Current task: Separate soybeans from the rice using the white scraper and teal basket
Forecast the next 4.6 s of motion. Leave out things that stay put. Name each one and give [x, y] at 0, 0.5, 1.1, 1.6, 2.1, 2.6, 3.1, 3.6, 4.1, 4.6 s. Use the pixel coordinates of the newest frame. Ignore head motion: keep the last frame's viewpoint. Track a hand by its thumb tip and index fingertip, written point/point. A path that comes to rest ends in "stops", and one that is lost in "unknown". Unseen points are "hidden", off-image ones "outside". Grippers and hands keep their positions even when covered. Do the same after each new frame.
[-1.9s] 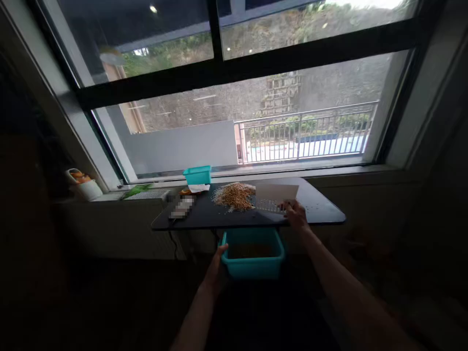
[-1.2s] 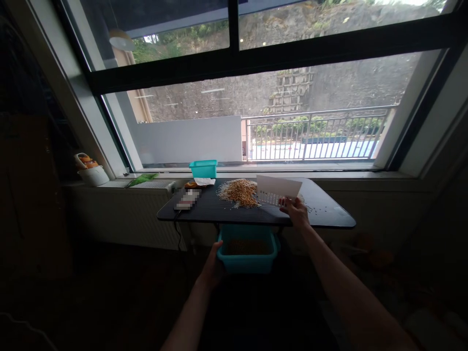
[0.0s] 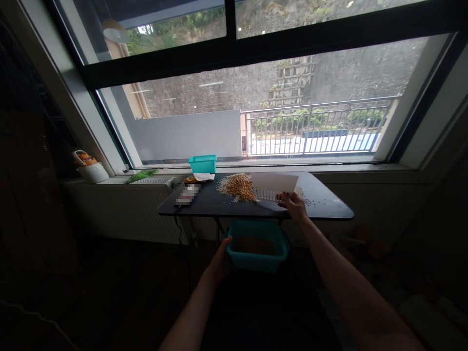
white slotted scraper: [274, 187] [272, 188] [269, 189] [265, 179] [259, 184] [255, 185] stops
teal basket with soybeans: [257, 247] [255, 246] [256, 246] [255, 246] [254, 246] [253, 243] [253, 243] [254, 242] [255, 242] [248, 238]
left hand: [231, 237]/[242, 236] [230, 238]/[240, 237] [231, 238]/[241, 237] [230, 238]/[241, 237] [229, 236]/[240, 234] [228, 233]/[240, 233] [227, 232]/[238, 231] [228, 229]/[239, 230] [229, 229]/[240, 230] [224, 225]/[235, 228]
right hand: [283, 192]/[282, 192] [281, 192]/[281, 194] [280, 193]/[279, 195] [273, 183]/[274, 185] [267, 190]/[268, 191] [263, 192]/[263, 192] [262, 193]/[262, 194] [261, 195]/[263, 196] [262, 195]/[263, 196] [263, 191]/[264, 192]

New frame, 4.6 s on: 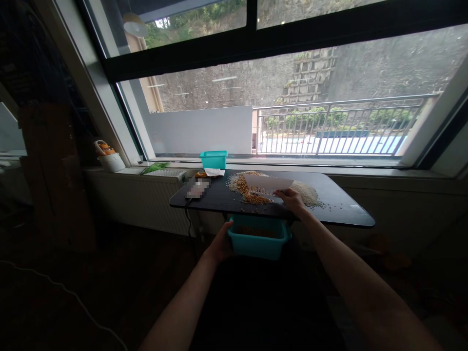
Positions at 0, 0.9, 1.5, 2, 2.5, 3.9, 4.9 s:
white slotted scraper: [268, 186] [288, 200] [293, 203] [284, 204] [270, 201] [244, 191] [276, 193]
teal basket with soybeans: [257, 237] [257, 237] [258, 240] [256, 240] [253, 239] [240, 235] [256, 244]
left hand: [234, 222]/[244, 225] [233, 220]/[244, 225] [234, 227]/[246, 230] [233, 228]/[244, 231] [229, 228]/[241, 231] [217, 229]/[227, 230] [233, 232]/[243, 233]
right hand: [275, 190]/[275, 192] [296, 207]/[298, 210] [302, 212]/[304, 214] [292, 211]/[295, 214] [281, 207]/[282, 208] [254, 197]/[255, 199] [285, 199]/[287, 202]

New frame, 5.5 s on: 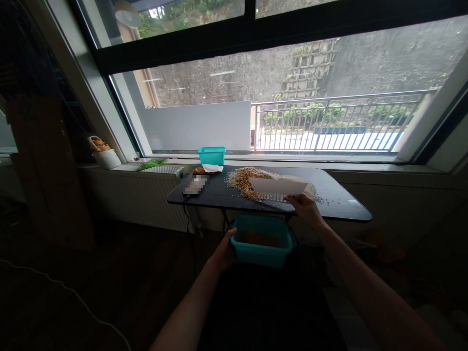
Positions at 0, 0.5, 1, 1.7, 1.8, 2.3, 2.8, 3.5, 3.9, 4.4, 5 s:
white slotted scraper: [277, 189] [282, 200] [275, 190] [276, 190] [275, 191] [273, 193] [281, 188] [269, 188] [271, 188] [252, 190] [256, 194]
teal basket with soybeans: [260, 242] [261, 243] [261, 242] [260, 242] [260, 242] [259, 240] [259, 241] [259, 241] [257, 239] [249, 232] [248, 233]
left hand: [236, 228]/[248, 232] [237, 228]/[248, 231] [236, 229]/[247, 232] [235, 229]/[246, 232] [235, 228]/[246, 232] [234, 228]/[246, 232] [235, 229]/[246, 232] [234, 229]/[245, 231] [233, 228]/[245, 230] [224, 223]/[235, 226] [224, 225]/[235, 227]
right hand: [286, 196]/[289, 199] [295, 206]/[294, 206] [286, 196]/[292, 201] [286, 197]/[288, 199] [285, 197]/[288, 199] [284, 199]/[285, 200] [290, 197]/[290, 199] [279, 194]/[281, 196] [282, 195]/[283, 196] [262, 194]/[265, 197] [269, 199]/[269, 199]

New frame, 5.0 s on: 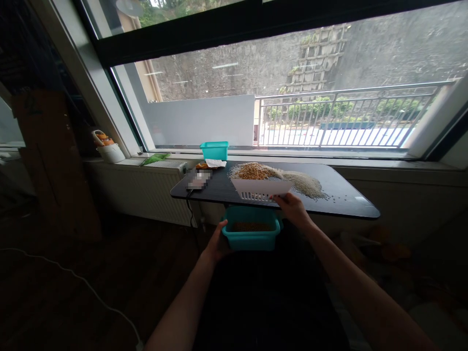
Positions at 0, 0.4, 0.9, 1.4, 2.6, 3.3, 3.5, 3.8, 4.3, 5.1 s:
white slotted scraper: [260, 190] [283, 186] [278, 186] [277, 186] [273, 186] [275, 193] [284, 187] [292, 182] stops
teal basket with soybeans: [251, 229] [258, 234] [258, 235] [258, 234] [257, 235] [258, 234] [257, 234] [257, 234] [258, 235] [262, 237]
left hand: [227, 220]/[238, 223] [235, 224]/[245, 226] [234, 224]/[245, 226] [233, 224]/[245, 226] [234, 223]/[243, 226] [234, 223]/[245, 225] [234, 223]/[245, 225] [235, 224]/[246, 226] stops
right hand: [273, 195]/[273, 196] [294, 193]/[296, 196] [289, 193]/[292, 196] [288, 193]/[290, 196] [285, 191]/[285, 193] [286, 200]/[287, 201] [293, 196]/[293, 197] [303, 189]/[303, 191] [297, 191]/[297, 193] [300, 192]/[301, 194]

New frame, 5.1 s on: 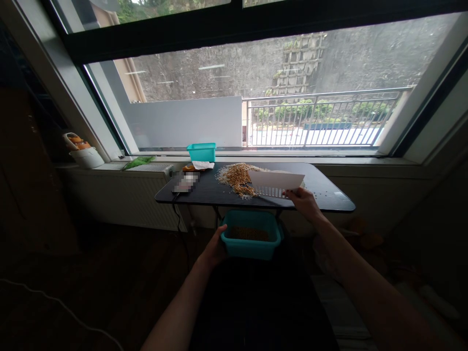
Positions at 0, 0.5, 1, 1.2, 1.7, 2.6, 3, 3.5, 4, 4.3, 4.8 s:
white slotted scraper: [275, 183] [275, 182] [272, 183] [275, 183] [276, 183] [268, 186] [270, 190] [258, 181] [252, 181] stops
teal basket with soybeans: [250, 236] [251, 236] [250, 236] [251, 236] [251, 235] [251, 236] [251, 235] [244, 230] stops
left hand: [227, 225]/[238, 227] [227, 225]/[238, 227] [227, 225]/[238, 227] [227, 225]/[238, 227] [228, 225]/[239, 227] [227, 225]/[239, 227] [226, 225]/[238, 227] [219, 223]/[228, 224] stops
right hand: [285, 189]/[285, 192] [283, 189]/[284, 191] [280, 189]/[283, 191] [284, 189]/[286, 191] [286, 189]/[287, 190] [279, 191]/[280, 193] [281, 198]/[281, 198] [268, 186]/[269, 187] [262, 186]/[263, 187] stops

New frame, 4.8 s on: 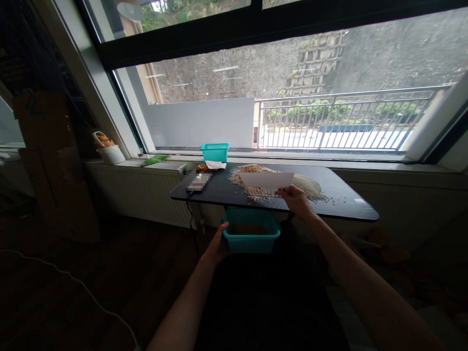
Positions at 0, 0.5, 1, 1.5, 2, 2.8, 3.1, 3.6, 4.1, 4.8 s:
white slotted scraper: [266, 184] [262, 183] [262, 186] [262, 192] [271, 185] [270, 185] [270, 185] [267, 186] [266, 186] [237, 189]
teal basket with soybeans: [252, 231] [252, 231] [251, 232] [252, 232] [252, 232] [252, 231] [252, 231] [252, 231] [252, 231] [234, 229]
left hand: [229, 223]/[238, 225] [228, 223]/[237, 225] [228, 223]/[238, 225] [229, 223]/[238, 225] [229, 223]/[238, 226] [229, 223]/[238, 226] [229, 223]/[238, 226] [229, 223]/[237, 226] [229, 223]/[238, 226] [212, 220]/[222, 223]
right hand: [278, 190]/[278, 190] [274, 189]/[274, 189] [274, 192]/[276, 194] [275, 198]/[275, 198] [282, 193]/[282, 193] [281, 192]/[282, 193] [280, 193]/[281, 194] [278, 193]/[280, 195] [276, 193]/[278, 194] [251, 194]/[252, 195]

